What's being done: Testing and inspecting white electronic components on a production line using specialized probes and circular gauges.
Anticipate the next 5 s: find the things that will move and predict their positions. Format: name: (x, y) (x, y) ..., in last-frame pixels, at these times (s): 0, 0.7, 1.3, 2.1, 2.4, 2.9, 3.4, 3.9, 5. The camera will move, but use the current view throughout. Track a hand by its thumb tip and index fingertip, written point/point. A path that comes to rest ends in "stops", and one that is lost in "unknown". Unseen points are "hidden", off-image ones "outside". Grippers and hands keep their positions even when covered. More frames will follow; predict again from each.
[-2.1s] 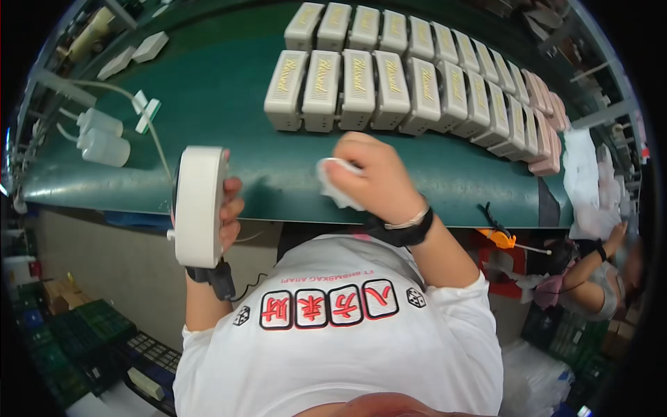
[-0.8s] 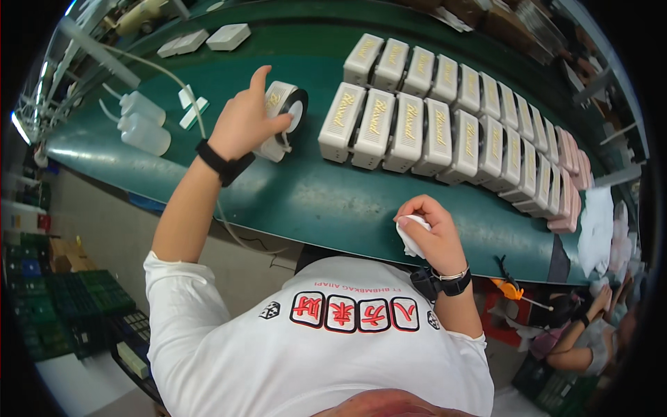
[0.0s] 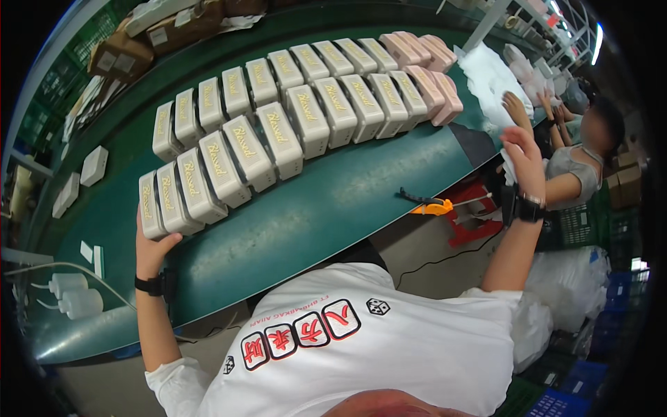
white record-player speaker: (151, 205) (145, 216) (145, 216) (147, 213) (150, 207) (166, 207) stops
white record-player speaker: (94, 166) (94, 166) (94, 166) (94, 166) (94, 166) (94, 166) (140, 114) (78, 227) (76, 240)
white wiping cloth: (508, 167) hidden hidden (466, 98) (443, 120) hidden hidden hidden hidden
bunch of pink speakers: (436, 95) (427, 88) (449, 89) (472, 95) (481, 97) stops
row of white speakers: (292, 133) (292, 133) (292, 133) (279, 139) (283, 142) (305, 139) stops
left hand: (177, 237)/(151, 195) (179, 247)/(147, 210) (176, 249)/(148, 214) (173, 248)/(152, 214) (180, 240)/(152, 200) (134, 216)/(132, 181) (154, 127)/(161, 88) (104, 230)/(82, 209) (90, 249)/(80, 230)
right hand: (510, 140)/(509, 127) (420, 90)/(430, 89) (453, 90)/(460, 90) (440, 81)/(449, 83) (409, 110)/(410, 108) (444, 103)/(447, 90) (377, 174)/(362, 144) (477, 67)/(471, 53) (500, 84)/(497, 75)

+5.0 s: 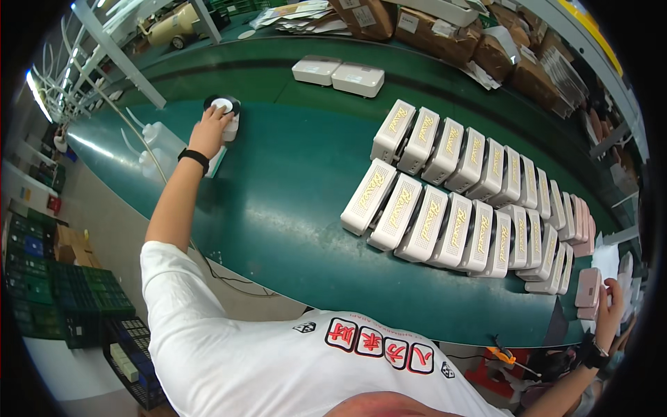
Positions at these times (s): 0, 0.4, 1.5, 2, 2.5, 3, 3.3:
white record-player speaker: (222, 117) (214, 106) (213, 111) (213, 111) hidden hidden hidden
white record-player speaker: (357, 78) (357, 78) (341, 83) (254, 114) (240, 90) (250, 59) (303, 111)
white record-player speaker: (316, 70) (316, 70) (290, 126) (237, 146) (203, 107) hidden hidden
white wiping cloth: hidden hidden hidden hidden (591, 386) (558, 391) (463, 381)
left hand: (227, 136)/(232, 113) (225, 125)/(232, 115) (334, 114)/(326, 68) (259, 135)/(235, 123) (238, 102)/(225, 88) (235, 79)/(267, 65) (270, 136)/(305, 99)
right hand: (603, 292)/(607, 285) (600, 293)/(603, 285) (603, 320)/(604, 317) (591, 331)/(595, 323) unknown

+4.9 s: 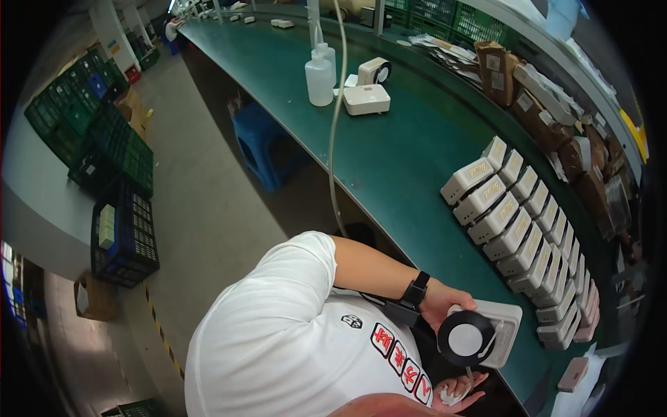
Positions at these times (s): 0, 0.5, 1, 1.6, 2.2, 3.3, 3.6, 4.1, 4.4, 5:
white record-player speaker: (480, 334) (465, 273) (481, 214) (467, 117) (380, 64) (308, 86) (275, 107) (255, 118) (237, 131) (233, 140)
orange air blow gun: hidden hidden hidden outside outside (297, 350) (286, 226) (291, 184) (330, 187) (266, 209)
translucent air hose: (332, 146) (350, 130) (338, 103) (355, 58) (514, 4) outside (293, 25) (346, 51) (337, 64) (354, 75)
left hand: (472, 308)/(477, 336) (449, 228)/(464, 274) (467, 175)/(482, 228) (457, 87)/(472, 139) (360, 35)/(388, 87) (262, 69)/(319, 105) (253, 91)/(286, 115) (232, 139)/(261, 93) (212, 146)/(253, 107) (214, 128)/(244, 143)
right hand: (478, 394)/(480, 375) (489, 328)/(483, 318) (513, 248)/(502, 247) outside (471, 410)/outside (194, 333)/(320, 376) (241, 247)/(313, 275) (261, 203)/(333, 220) (304, 205)/(372, 224) (248, 222)/(310, 245)

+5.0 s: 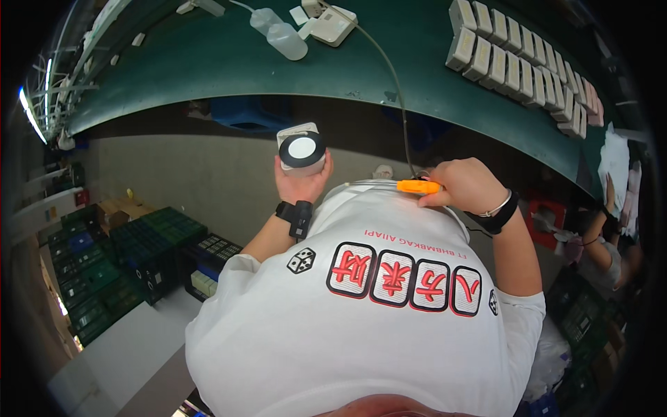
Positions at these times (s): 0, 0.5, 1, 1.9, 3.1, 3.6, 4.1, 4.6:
white record-player speaker: (301, 148) (327, 126) (515, 120) (532, 133) hidden hidden hidden hidden
white wiping cloth: hidden hidden (559, 208) (575, 207) hidden hidden hidden hidden
orange air blow gun: (419, 187) (458, 171) (577, 191) (587, 190) (587, 194) (524, 136) (489, 116) (494, 128)
translucent air hose: (391, 69) (390, 56) (427, 62) (497, 56) (465, 34) (407, 84) (357, 29) (372, 41)
left hand: (279, 154)/(309, 142) (322, 141)/(333, 125) (495, 121)/(521, 119) (526, 126)/(535, 126) (561, 136)/(568, 136) (378, 71)/(366, 69) outside outside
right hand: (426, 201)/(447, 187) (456, 189)/(461, 184) (571, 188)/(566, 192) (581, 187)/(579, 182) (578, 193)/(581, 184) (526, 146)/(527, 134) (490, 126)/(492, 116) (492, 133)/(495, 129)

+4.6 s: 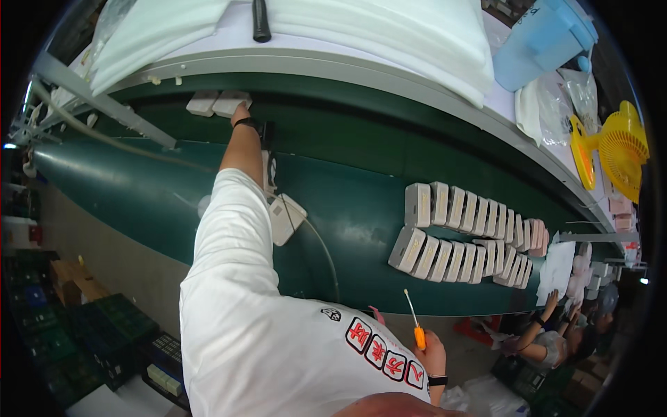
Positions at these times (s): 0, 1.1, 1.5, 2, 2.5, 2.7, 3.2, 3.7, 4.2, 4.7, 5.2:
white record-player speaker: (231, 103) (348, 195) (329, 328) (319, 364) (294, 347) (326, 361) (308, 349) (351, 339) (364, 294) (352, 277) (360, 271)
orange air blow gun: (420, 337) (447, 344) (449, 374) (437, 392) (384, 371) (435, 380) (438, 388) (465, 350) (456, 330) (463, 325) (463, 325)
translucent air hose: (318, 236) (349, 279) (345, 296) (367, 300) (335, 274) (365, 291) (383, 277) (363, 311) (353, 280) (310, 308) (310, 308)
left hand: (239, 100)/(242, 110) (318, 201)/(330, 190) (305, 342)/(309, 325) (321, 375)/(308, 363) (284, 361)/(283, 342) (315, 375)/(313, 357) (290, 363)/(301, 347) (346, 351)/(339, 332) (362, 306)/(353, 292) (356, 290)/(338, 282) (270, 281)/(238, 281)
right hand: (417, 343)/(421, 336) (431, 338)/(442, 321) (442, 357)/(453, 338) (433, 360)/(442, 346) (394, 350)/(404, 333) (429, 356)/(438, 340) (424, 365)/(432, 349) (448, 334)/(454, 331) (445, 312)/(446, 310) (445, 305)/(443, 306) (437, 333)/(435, 322)

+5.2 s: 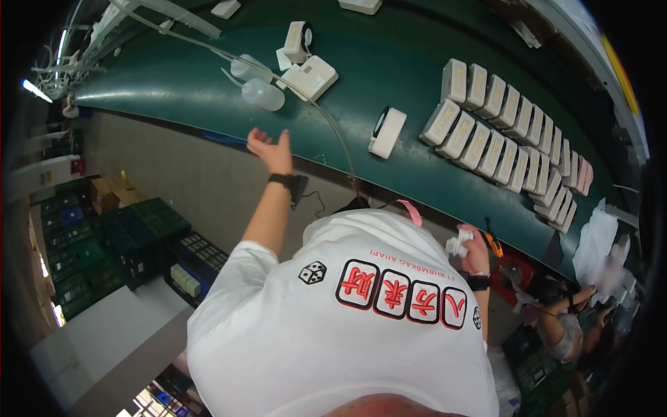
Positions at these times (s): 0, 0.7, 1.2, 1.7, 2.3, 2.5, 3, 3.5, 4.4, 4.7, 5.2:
white record-player speaker: (298, 42) (298, 42) (298, 42) (298, 42) (298, 42) (298, 42) (298, 42) (296, 41) (273, 37) stops
white record-player speaker: (313, 78) (313, 78) (313, 78) (313, 78) (313, 78) (313, 78) (313, 78) (313, 78) (313, 78) (316, 76) (324, 62)
white record-player speaker: (361, 4) (361, 4) (361, 4) (361, 4) (361, 4) (361, 4) (435, 10) outside (295, 35) stops
white record-player speaker: (225, 8) (225, 8) (225, 8) (225, 8) (225, 8) (225, 8) (225, 8) (225, 8) (225, 8) outside outside
white wiping cloth: (459, 244) (403, 137) (396, 158) (406, 182) (389, 45) (427, 47) (455, 54) (410, 37) (311, 13) (335, 14) (369, 20)
translucent squeeze bottle: (263, 95) (298, 172) (339, 210) (331, 221) (199, 101) (205, 88) (197, 76) stops
left hand: (291, 130)/(260, 128) (301, 191)/(295, 157) (337, 226)/(336, 201) (335, 231)/(325, 204) (214, 101)/(191, 103) (220, 92)/(201, 91) (268, 95)/(268, 83) (300, 54)/(288, 33) (284, 61)/(271, 40) (307, 96)/(299, 66) (323, 71)/(311, 65)
right hand: (462, 240)/(462, 227) (406, 135)/(408, 123) (406, 159)/(398, 143) (411, 169)/(399, 167) (403, 29)/(400, 35) (429, 33)/(428, 39) (467, 35)/(464, 38) (397, 21)/(405, 22) (306, 13)/(301, 10) (325, 4)/(334, 10) (353, 5)/(365, 9)

